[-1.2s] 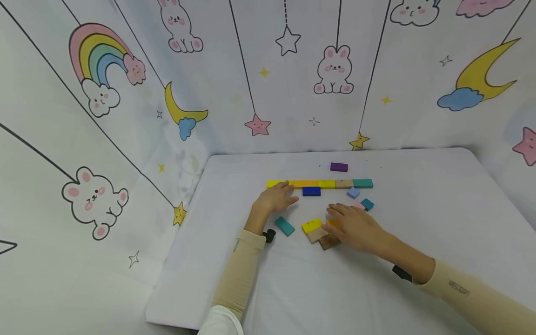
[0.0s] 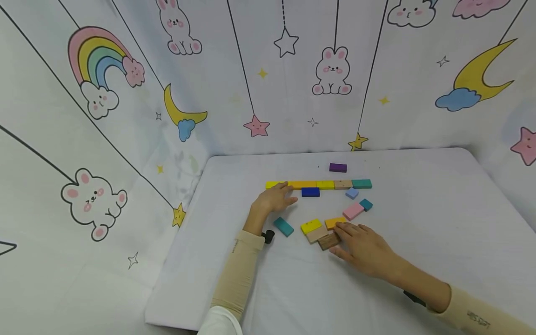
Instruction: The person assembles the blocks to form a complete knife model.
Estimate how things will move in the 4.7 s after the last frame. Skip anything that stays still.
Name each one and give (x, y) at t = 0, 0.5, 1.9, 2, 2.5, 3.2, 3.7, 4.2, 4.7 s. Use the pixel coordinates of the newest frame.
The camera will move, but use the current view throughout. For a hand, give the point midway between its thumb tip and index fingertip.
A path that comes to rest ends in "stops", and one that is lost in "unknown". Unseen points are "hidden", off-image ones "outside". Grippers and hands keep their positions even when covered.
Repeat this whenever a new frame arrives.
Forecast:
orange rectangular block: (336, 222) (334, 217) (332, 203) (332, 201) (331, 198) (330, 195) stops
right hand: (336, 241) (334, 237) (329, 220) (329, 219) (328, 215) (327, 212) stops

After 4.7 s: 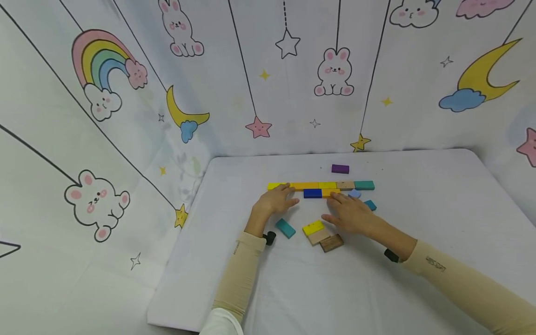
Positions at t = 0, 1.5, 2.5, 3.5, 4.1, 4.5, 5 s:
pink rectangular block: hidden (350, 213) (356, 212) (352, 205) (352, 201) (351, 198) (350, 195)
small light blue block: (354, 194) (358, 196) (374, 202) (373, 200) hidden hidden hidden
right hand: (327, 210) (353, 215) (362, 225) (356, 217) (357, 213) (356, 210) (355, 207)

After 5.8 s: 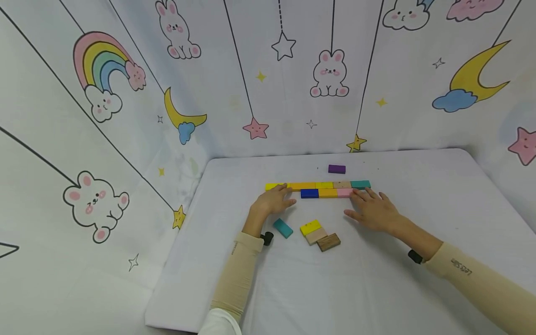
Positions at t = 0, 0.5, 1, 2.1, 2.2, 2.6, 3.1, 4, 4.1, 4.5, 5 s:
right hand: (350, 204) (353, 203) (363, 211) (367, 214) (367, 213) (364, 209) (362, 205) (359, 205) (359, 205) (358, 205) (354, 197)

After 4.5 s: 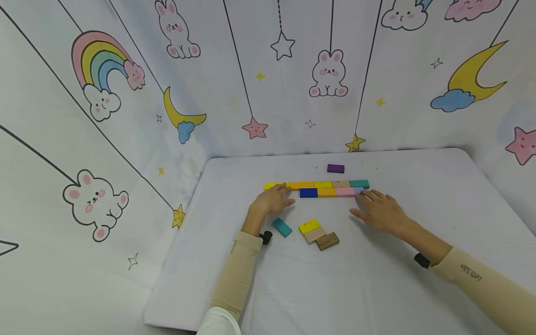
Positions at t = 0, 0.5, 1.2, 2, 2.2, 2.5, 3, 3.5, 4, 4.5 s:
purple rectangular block: (336, 168) (336, 168) (336, 168) (336, 168) (337, 168) (337, 168) (341, 169) (347, 170) (356, 170) (362, 171)
right hand: (356, 205) (352, 196) (347, 179) (341, 178) (342, 177) (343, 177) (348, 177) (353, 177) (362, 177) (369, 178)

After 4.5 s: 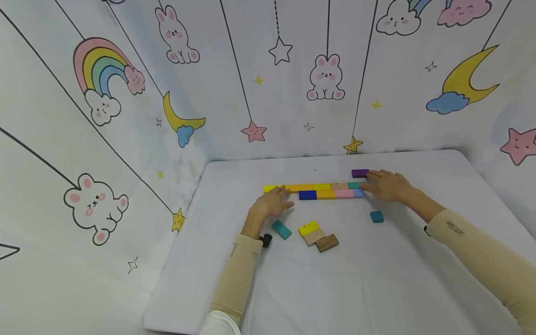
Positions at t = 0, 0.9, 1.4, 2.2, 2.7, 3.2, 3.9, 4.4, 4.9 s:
purple rectangular block: (360, 173) (369, 175) (373, 177) (377, 180) (378, 184) (378, 185) (379, 189) (379, 193) (375, 198)
right hand: (367, 180) (376, 183) (380, 185) (386, 189) (387, 193) (388, 197) (389, 199) (388, 204) (386, 210)

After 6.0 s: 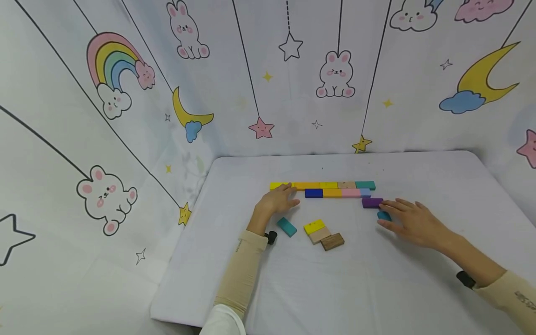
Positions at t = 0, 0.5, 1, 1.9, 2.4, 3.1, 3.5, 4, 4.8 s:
purple rectangular block: (373, 203) (367, 203) (359, 204) (345, 205) (340, 204) (332, 205) (328, 205) (324, 204) (318, 202)
right hand: (383, 216) (377, 217) (370, 217) (354, 218) (349, 218) (340, 218) (336, 218) (332, 217) (326, 214)

